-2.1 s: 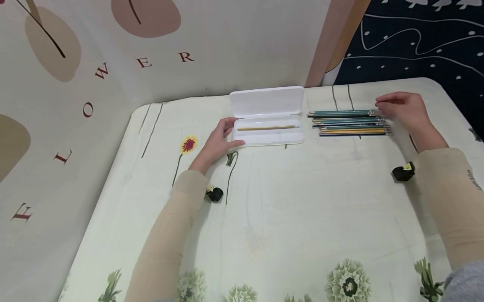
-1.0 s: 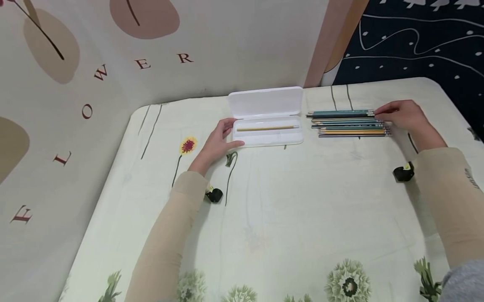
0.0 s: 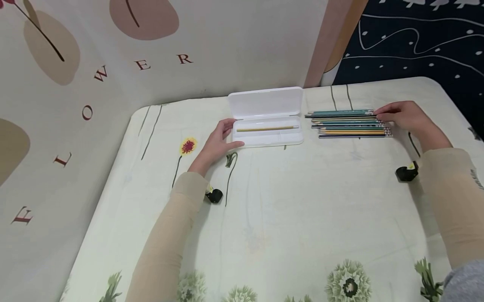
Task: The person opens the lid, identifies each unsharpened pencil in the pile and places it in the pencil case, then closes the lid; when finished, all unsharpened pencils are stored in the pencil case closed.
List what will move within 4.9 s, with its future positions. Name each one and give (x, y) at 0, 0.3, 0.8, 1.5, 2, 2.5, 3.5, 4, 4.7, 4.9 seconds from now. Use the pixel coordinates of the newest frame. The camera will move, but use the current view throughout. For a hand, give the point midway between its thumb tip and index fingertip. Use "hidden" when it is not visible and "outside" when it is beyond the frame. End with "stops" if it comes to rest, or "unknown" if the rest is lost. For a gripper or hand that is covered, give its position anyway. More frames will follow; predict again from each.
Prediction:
dark green patterned pencil: (341, 116) (344, 115) (347, 112) (345, 107) (338, 106) (331, 108) (298, 113) (282, 117) (270, 120) (268, 120)
right hand: (371, 112) (373, 109) (376, 103) (376, 95) (370, 93) (361, 93) (324, 98) (306, 102) (295, 107) (292, 108)

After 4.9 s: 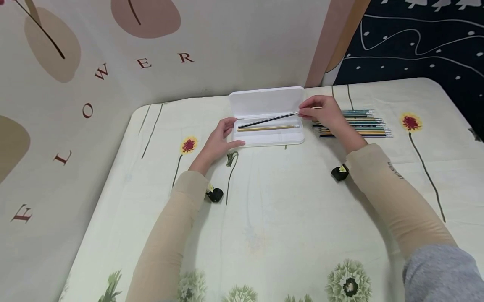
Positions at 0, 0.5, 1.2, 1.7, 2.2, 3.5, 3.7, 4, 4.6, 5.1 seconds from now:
black and silver striped pencil: (338, 116) (338, 116) (338, 116) (338, 116) (338, 116) (339, 114) (340, 113) (341, 111) (341, 105) (341, 103)
right hand: (294, 108) (300, 107) (333, 98) (361, 100) (373, 106) (370, 111) (370, 108) (371, 103) (375, 94) (375, 90)

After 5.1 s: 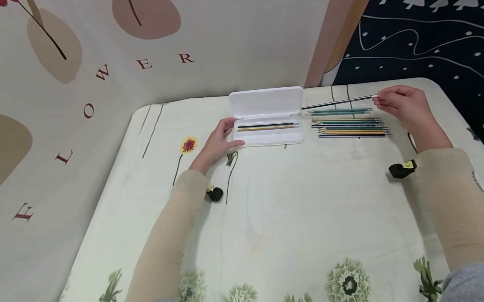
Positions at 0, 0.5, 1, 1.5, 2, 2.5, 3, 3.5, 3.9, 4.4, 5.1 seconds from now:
black and silver striped pencil: (340, 102) (335, 102) (325, 104) (313, 107) (300, 108) (288, 111) (279, 113) (272, 116) (270, 119) (268, 124) (268, 124)
right hand: (374, 90) (368, 90) (357, 92) (342, 93) (327, 95) (314, 98) (305, 100) (297, 104) (294, 107) (292, 110) (299, 106)

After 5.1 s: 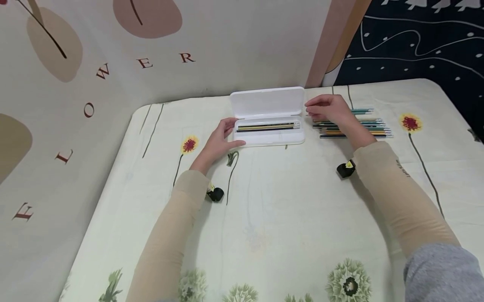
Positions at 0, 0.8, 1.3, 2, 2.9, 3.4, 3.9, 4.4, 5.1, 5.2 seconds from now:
gold pencil: (346, 119) (346, 119) (346, 119) (346, 119) (346, 119) (346, 119) (345, 119) (346, 118) (354, 110) (354, 110)
right hand: (300, 106) (318, 102) (339, 100) (367, 102) (376, 111) (371, 116) (371, 118) (373, 114) (387, 101) (387, 101)

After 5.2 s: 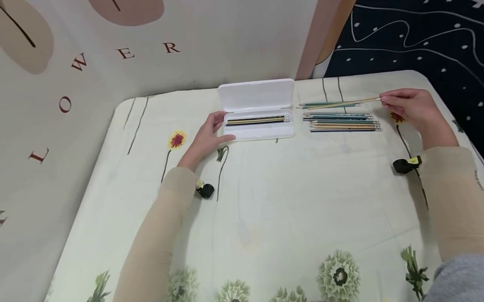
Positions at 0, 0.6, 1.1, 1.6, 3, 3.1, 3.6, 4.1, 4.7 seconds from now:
gold pencil: (344, 103) (343, 104) (328, 101) (305, 102) (259, 116) (259, 117) (259, 122) stops
right hand: (377, 94) (375, 94) (361, 91) (334, 89) (282, 106) (282, 108) (296, 107) (320, 101) (350, 101)

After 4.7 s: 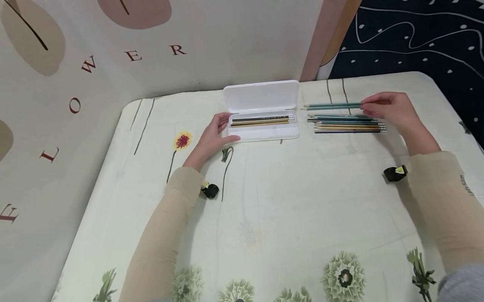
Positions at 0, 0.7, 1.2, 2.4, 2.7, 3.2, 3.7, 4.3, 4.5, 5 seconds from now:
dark green pencil with white end: (342, 117) (342, 117) (341, 118) (347, 114) (346, 110) (336, 106) (313, 108) (288, 109) (280, 112) (270, 117)
right hand: (355, 102) (371, 111) (368, 118) (375, 105) (379, 99) (367, 95) (340, 93) (312, 95) (305, 96) (293, 102)

